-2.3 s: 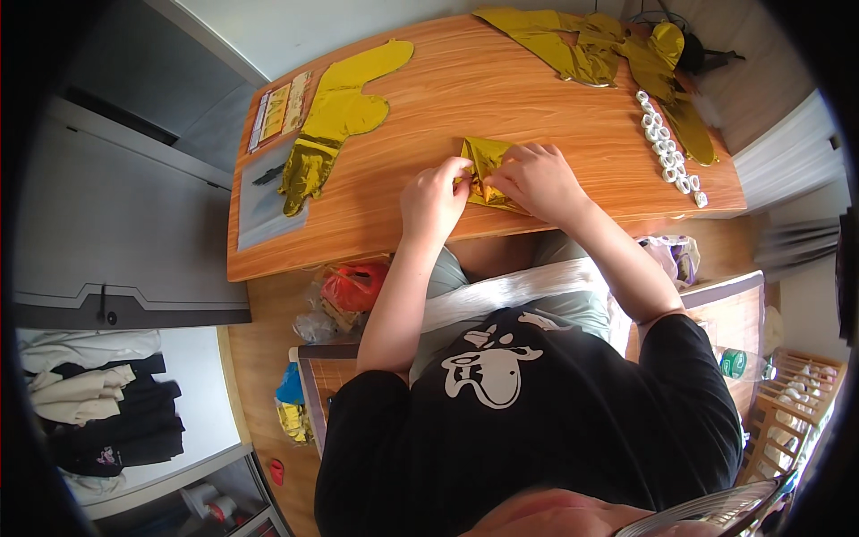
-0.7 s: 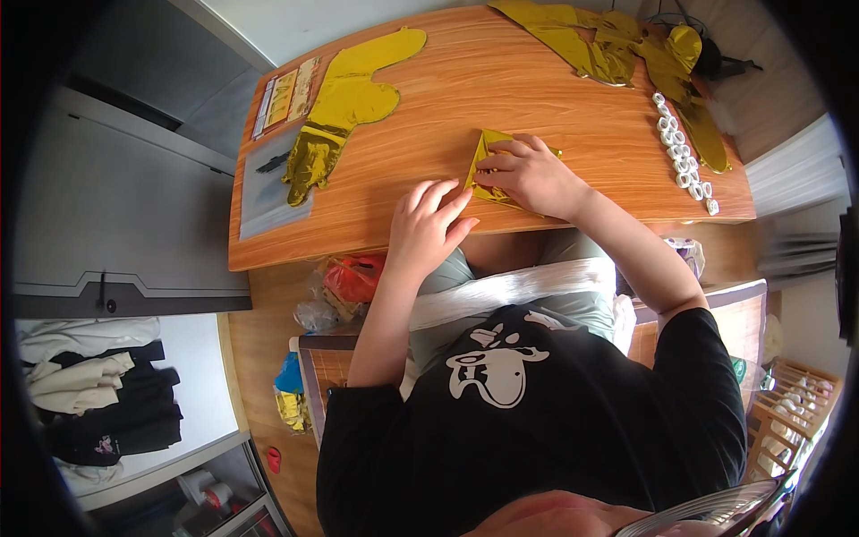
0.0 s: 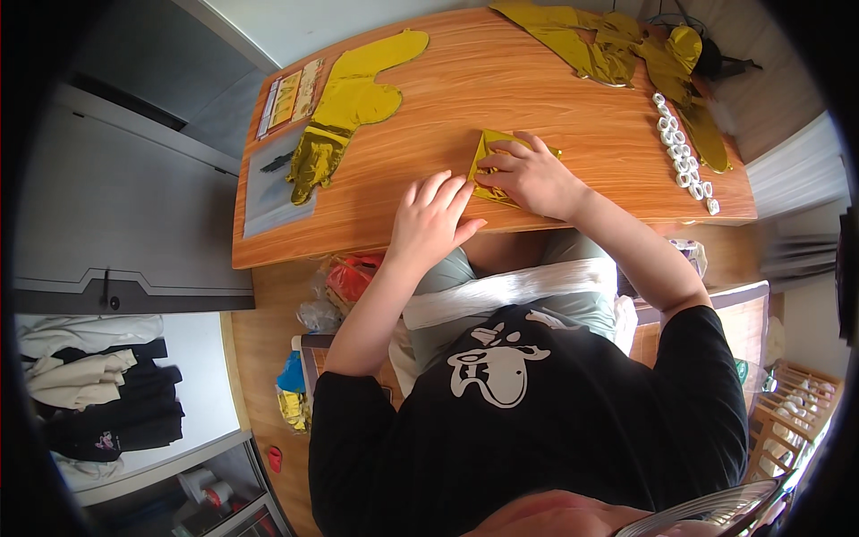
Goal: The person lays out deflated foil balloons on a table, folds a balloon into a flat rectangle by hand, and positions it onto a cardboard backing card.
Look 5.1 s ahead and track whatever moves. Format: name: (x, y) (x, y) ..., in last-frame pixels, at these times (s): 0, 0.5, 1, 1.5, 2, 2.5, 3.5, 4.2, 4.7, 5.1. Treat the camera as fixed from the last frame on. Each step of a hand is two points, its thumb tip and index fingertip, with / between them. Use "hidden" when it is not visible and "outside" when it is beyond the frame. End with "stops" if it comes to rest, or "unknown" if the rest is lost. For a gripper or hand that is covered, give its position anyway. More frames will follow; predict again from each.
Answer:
folded gold foil balloon: (507, 169) (512, 170) (510, 173) (507, 171) (525, 193) (537, 200) (679, 242) (704, 293) (567, 150) (531, 154)
cardboard backing card: (290, 98) (290, 98) (290, 98) (290, 98) (290, 98) (294, 96) (527, 157) (516, 164) (522, 154) (520, 161)
small white ribbon roll: (658, 98) (658, 98) (658, 98) (658, 98) (658, 98) (658, 98) (658, 98) (615, 95) hidden hidden
left hand: (481, 223)/(470, 185) (490, 222)/(475, 184) (496, 237)/(485, 210) (483, 238)/(481, 208) (312, 103)/(306, 97) (315, 96)/(307, 97) (521, 182)/(515, 151) (606, 95)/(603, 90) (506, 207)/(491, 133) (508, 213)/(483, 129)
right hand: (504, 187)/(484, 178) (504, 179)/(487, 171) (504, 239)/(494, 198) (500, 235)/(491, 201) (529, 240)/(518, 222) (547, 242)/(532, 228) (698, 252)/(692, 238) (718, 310)/(717, 296) (600, 134)/(594, 122) (556, 138)/(561, 114)

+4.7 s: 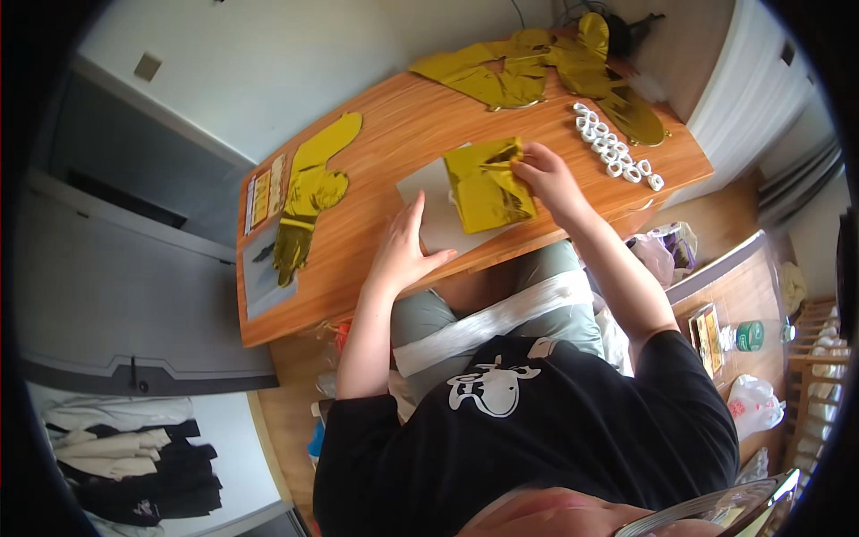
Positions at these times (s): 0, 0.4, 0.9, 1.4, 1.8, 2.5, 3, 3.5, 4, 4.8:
folded gold foil balloon: (489, 185) (465, 198) (462, 206) (466, 204) (464, 206) (466, 207) (459, 206) stops
left hand: (450, 253)/(420, 192) (452, 258)/(412, 191) (460, 233)/(445, 189) (461, 239)/(458, 189) (452, 249)/(462, 203) (447, 247)/(459, 204) (446, 247)/(433, 184) (444, 259)/(420, 185) (449, 274)/(432, 199) (438, 234)/(428, 195)
right hand: (513, 159)/(507, 150) (481, 176)/(481, 153) (466, 200)/(464, 179) (482, 220)/(468, 175) (507, 230)/(467, 175) (454, 208)/(456, 168) (441, 231)/(441, 178) (443, 239)/(443, 184) (443, 248)/(444, 184) (445, 219)/(443, 180)

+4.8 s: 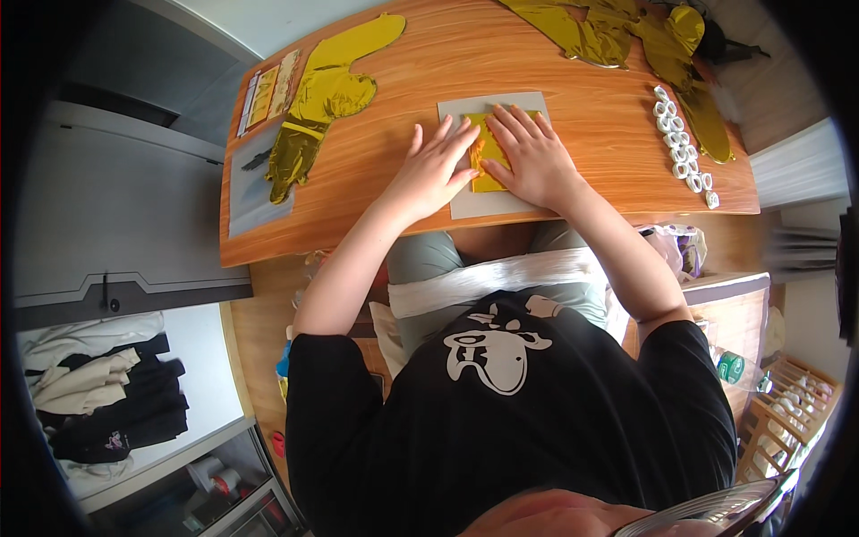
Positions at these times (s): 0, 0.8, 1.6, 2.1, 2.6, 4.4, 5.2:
left hand: (474, 174)/(475, 127) (482, 195)/(480, 188) (477, 193)/(482, 189) (477, 201)/(477, 179) (467, 208)/(475, 190) (479, 203)/(470, 105) (250, 206)/(239, 207)

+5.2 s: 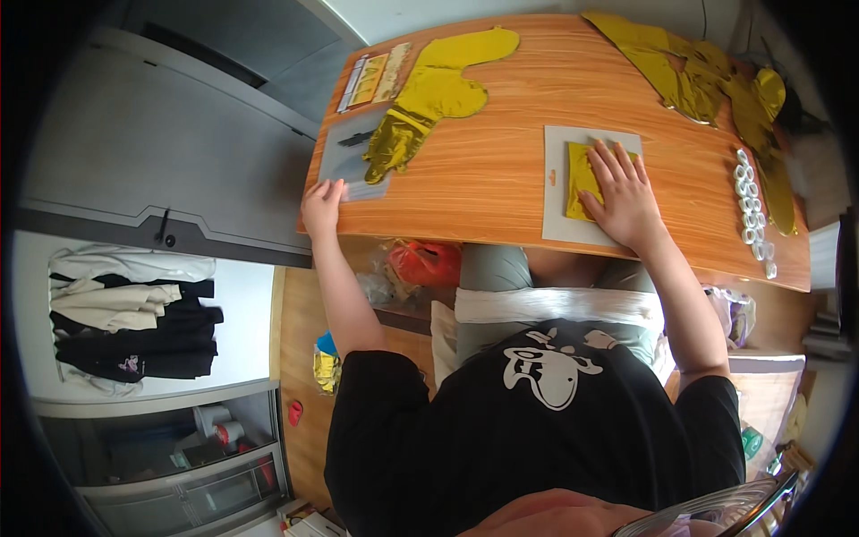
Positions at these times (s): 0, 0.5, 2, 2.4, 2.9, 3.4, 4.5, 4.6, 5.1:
folded gold foil balloon: (600, 183) (600, 181) (624, 193) (631, 186) (624, 183) (613, 177) (596, 186) (588, 184) (563, 184)
cardboard backing card: (592, 185) (592, 185) (615, 193) (622, 186) (617, 184) (606, 178) (591, 186) (582, 184) (556, 186)
clear plastic bag: (354, 158) (290, 151) (487, 190) (494, 182) (509, 182) (505, 185) (517, 174) (520, 176) (509, 187)
left hand: (338, 179)/(326, 178) (295, 177)/(291, 175) (541, 209)/(531, 168) (554, 178)/(529, 147) (552, 177)/(511, 136) (544, 174)/(512, 142) (556, 167)/(533, 135) (557, 168)/(534, 137) (546, 180)/(530, 142)
right hand: (587, 191)/(596, 149) (587, 190)/(596, 148) (607, 194)/(632, 161) (613, 184)/(643, 157) (606, 181)/(636, 154) (593, 176)/(621, 145) (576, 192)/(594, 151) (567, 191)/(585, 150) (549, 184)/(560, 149)

